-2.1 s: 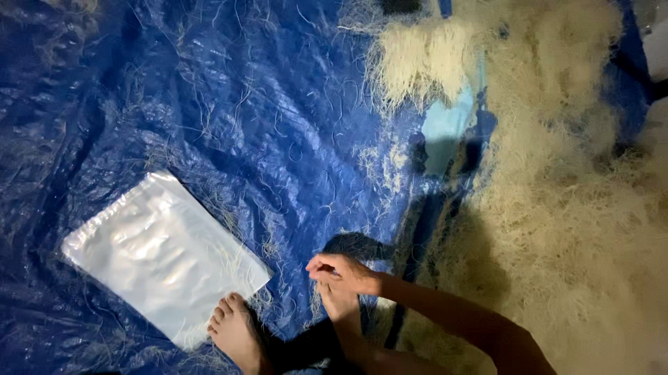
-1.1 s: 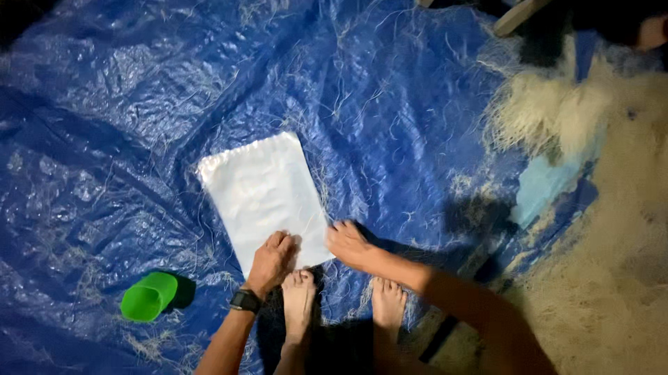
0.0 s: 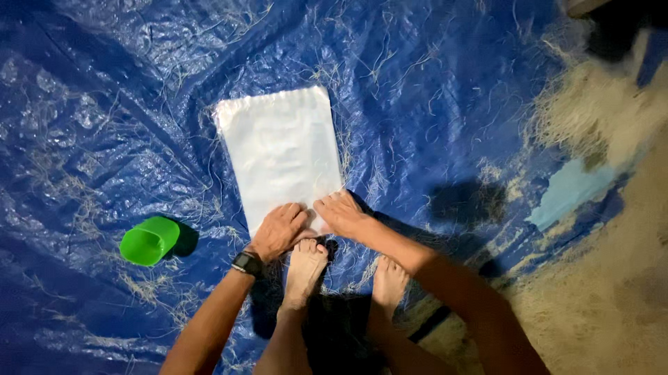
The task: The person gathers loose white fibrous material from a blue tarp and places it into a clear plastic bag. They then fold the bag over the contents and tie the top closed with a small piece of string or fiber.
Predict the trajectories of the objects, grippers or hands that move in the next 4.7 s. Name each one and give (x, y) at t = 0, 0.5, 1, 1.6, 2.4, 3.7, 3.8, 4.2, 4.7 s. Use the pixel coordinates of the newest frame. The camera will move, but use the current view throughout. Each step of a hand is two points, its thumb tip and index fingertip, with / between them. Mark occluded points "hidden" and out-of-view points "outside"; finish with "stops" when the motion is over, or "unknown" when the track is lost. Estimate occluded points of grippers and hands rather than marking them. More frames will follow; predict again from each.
clear plastic bag: (282, 161) (284, 161) (286, 161) (281, 157) (283, 156) (278, 158) (281, 159) (280, 164) (265, 167)
left hand: (310, 229)/(304, 225) (314, 236)/(307, 225) (316, 244)/(313, 239) (306, 229)/(305, 222) (300, 228)/(298, 222) (301, 228)/(299, 227) (304, 227)/(302, 226) (297, 217)/(300, 222) (285, 224)/(294, 228)
right hand: (320, 230)/(318, 214) (322, 231)/(322, 220) (322, 224)/(318, 215) (323, 217)/(324, 215) (322, 211)/(322, 205) (298, 220)/(310, 219) (286, 225)/(301, 222) (177, 254)/(148, 250) (182, 245)/(189, 251)

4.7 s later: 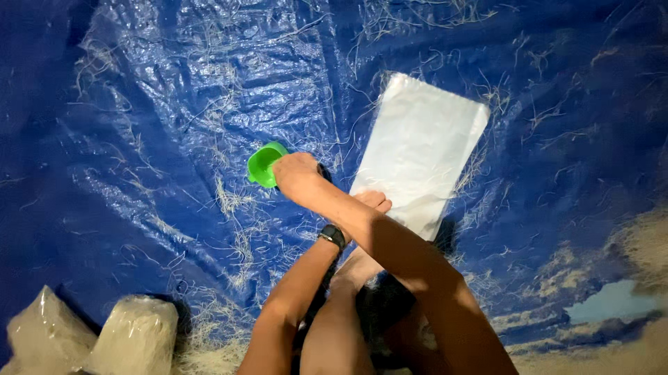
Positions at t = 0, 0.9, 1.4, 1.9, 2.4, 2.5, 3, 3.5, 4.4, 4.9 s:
clear plastic bag: (420, 151) (440, 171) (435, 158) (438, 154) (435, 152) (436, 151) (434, 153) (431, 155) (314, 190) (494, 172)
left hand: (390, 207)/(390, 214) (410, 240)/(405, 236) (397, 228)/(388, 230) (400, 227)/(390, 227) (395, 223)/(397, 216) (397, 223)/(391, 223) (400, 233)/(395, 230) (372, 214)/(365, 215) (321, 269)/(315, 262) unknown
right hand: (285, 176)/(285, 184) (411, 243)/(414, 228) (408, 228)/(415, 226) (398, 223)/(410, 225) (396, 224)/(408, 222) (400, 227)/(408, 226) (407, 219)/(411, 222) (406, 225)/(420, 230) (361, 275)/(362, 269) outside

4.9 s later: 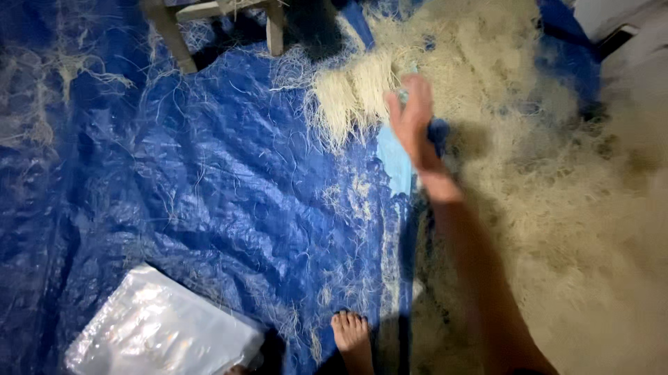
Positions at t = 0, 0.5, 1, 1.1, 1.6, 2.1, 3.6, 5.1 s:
bundle of white noodle strands: (355, 96) (340, 104) (365, 106) (366, 131) (336, 219) (325, 224) (332, 206) (346, 226)
right hand: (386, 99)/(397, 84) (375, 84)/(379, 75) (375, 117)/(375, 110) (373, 151)/(367, 148) (334, 242)/(331, 245) (339, 243)/(327, 249) (345, 191)/(354, 196) (357, 244)/(348, 229)

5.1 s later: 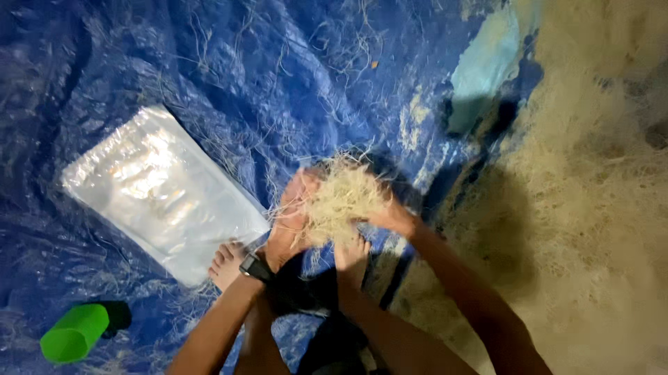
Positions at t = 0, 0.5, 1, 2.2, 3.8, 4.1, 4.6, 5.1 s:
clear plastic bag: (167, 195) (167, 195) (167, 195) (167, 195) hidden hidden hidden (130, 207)
bundle of white noodle strands: (339, 198) (338, 180) (342, 182) (335, 196) (334, 206) (334, 205) (333, 195) (339, 198)
left hand: (318, 205)/(326, 192) (344, 205)/(335, 213) (351, 204)/(335, 200) (233, 299)/(232, 291) unknown
right hand: (354, 215)/(343, 200) (332, 174)/(350, 148) (317, 210)/(340, 147) (304, 231)/(311, 169) (311, 224)/(298, 180) (315, 221)/(298, 179) (292, 220)/(295, 175) (314, 211)/(301, 177)

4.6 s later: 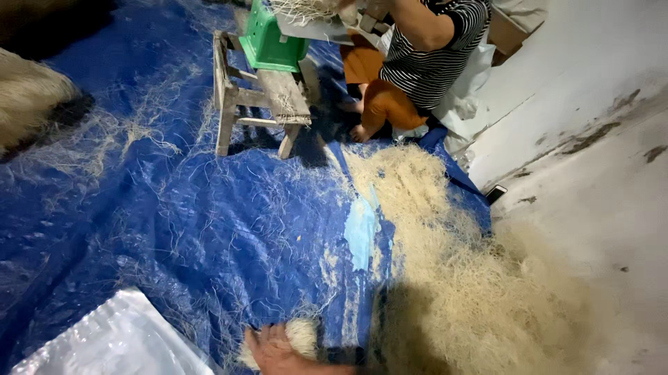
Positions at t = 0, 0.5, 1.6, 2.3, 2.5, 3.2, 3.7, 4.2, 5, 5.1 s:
clear plastic bag: hidden (110, 374) outside outside outside outside outside outside outside outside
bundle of white noodle strands: (284, 344) (290, 343) outside outside outside outside outside outside outside outside
right hand: outside/(247, 334) (269, 363)/(254, 333) outside outside outside outside outside outside outside outside

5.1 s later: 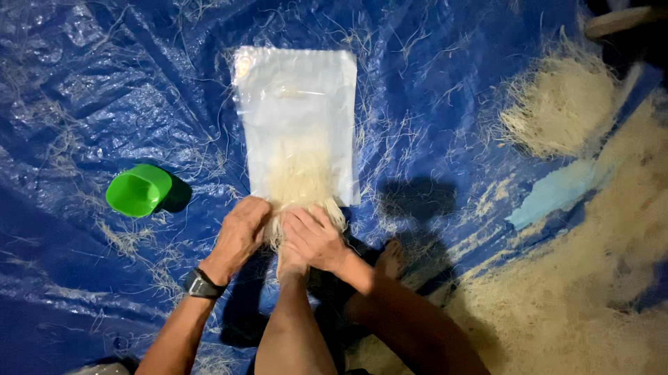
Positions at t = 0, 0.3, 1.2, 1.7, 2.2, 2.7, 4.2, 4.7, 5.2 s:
clear plastic bag: (299, 154) (295, 161) (302, 168) (301, 171) (308, 170) (310, 148) (310, 153) (315, 127) (377, 211)
bundle of white noodle strands: (303, 191) (300, 185) (299, 183) (300, 188) (307, 181) (310, 146) (310, 149) (316, 118) (377, 211)
left hand: (286, 232)/(279, 232) (285, 236)/(276, 239) (302, 244)/(299, 243) (286, 241)/(278, 241) (295, 232)/(290, 240) (296, 232)/(290, 238) (302, 242)/(298, 240) (301, 171)/(303, 137) (377, 210)/(378, 173)
right hand: (281, 244)/(281, 227) (284, 239)/(287, 227) (287, 244)/(295, 225) (310, 244)/(341, 214) (330, 283)/(393, 245) (303, 201)/(299, 203) (271, 247)/(282, 228) (345, 169)/(346, 136) (384, 208)/(392, 180)

